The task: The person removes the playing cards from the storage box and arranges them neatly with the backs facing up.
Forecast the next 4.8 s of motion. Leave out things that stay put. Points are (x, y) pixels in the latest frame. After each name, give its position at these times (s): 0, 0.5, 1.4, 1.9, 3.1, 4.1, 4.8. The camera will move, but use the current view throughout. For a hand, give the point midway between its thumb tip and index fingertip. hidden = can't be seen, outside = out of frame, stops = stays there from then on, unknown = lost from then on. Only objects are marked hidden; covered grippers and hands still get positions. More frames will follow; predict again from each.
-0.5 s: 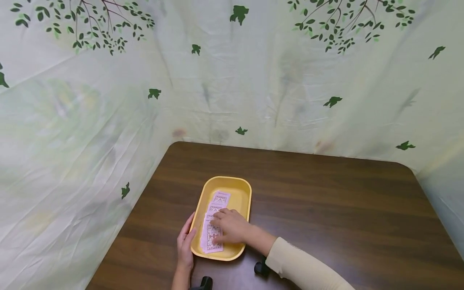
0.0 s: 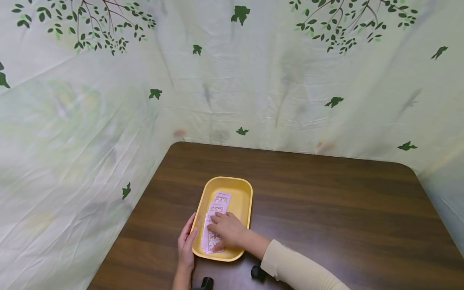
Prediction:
pink-backed playing card: (215, 238) (215, 238) (215, 237) (215, 236) (214, 235) (255, 185) (263, 196)
right hand: (203, 238) (204, 237) (203, 235) (204, 237) (199, 235) (243, 186) (250, 197)

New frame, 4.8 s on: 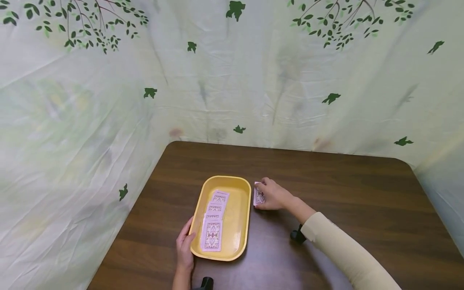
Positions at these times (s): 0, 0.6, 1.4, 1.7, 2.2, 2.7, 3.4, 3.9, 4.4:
right hand: (248, 196) (247, 200) (247, 199) (247, 199) (247, 199) (250, 198) (251, 199) (251, 199) (251, 186)

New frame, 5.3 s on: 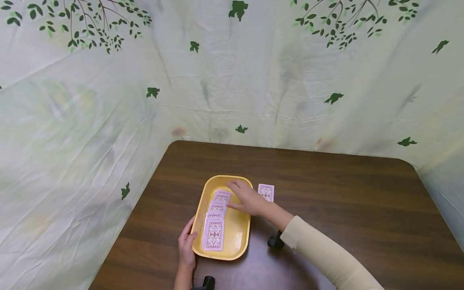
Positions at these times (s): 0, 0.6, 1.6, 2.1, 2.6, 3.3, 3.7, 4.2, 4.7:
right hand: (219, 194) (205, 223) (207, 235) (206, 235) (204, 235) (205, 237) (203, 236) (203, 233) (203, 232)

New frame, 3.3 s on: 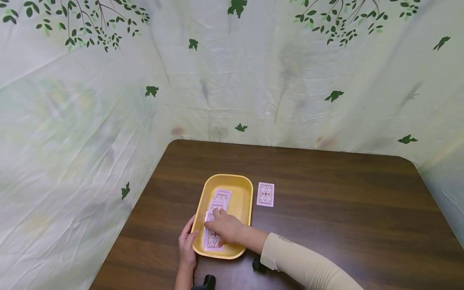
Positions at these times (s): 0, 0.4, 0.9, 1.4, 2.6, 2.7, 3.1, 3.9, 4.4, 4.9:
pink-backed playing card: (215, 234) (214, 231) (214, 231) (215, 231) (250, 198) (255, 196) (274, 193) (287, 197) stops
right hand: (205, 236) (203, 235) (203, 232) (203, 231) (236, 202) (241, 199) (261, 195) (275, 200) stops

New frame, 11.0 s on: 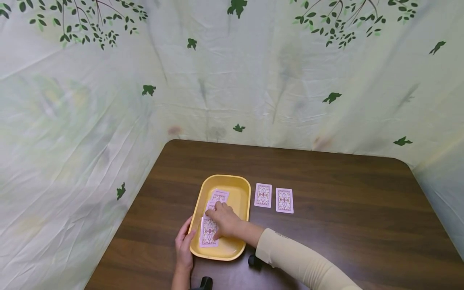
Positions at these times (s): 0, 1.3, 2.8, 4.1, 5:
pink-backed playing card: (210, 231) (209, 230) (210, 228) (245, 180) (309, 197)
right hand: (203, 227) (201, 226) (197, 230) (231, 184) (296, 199)

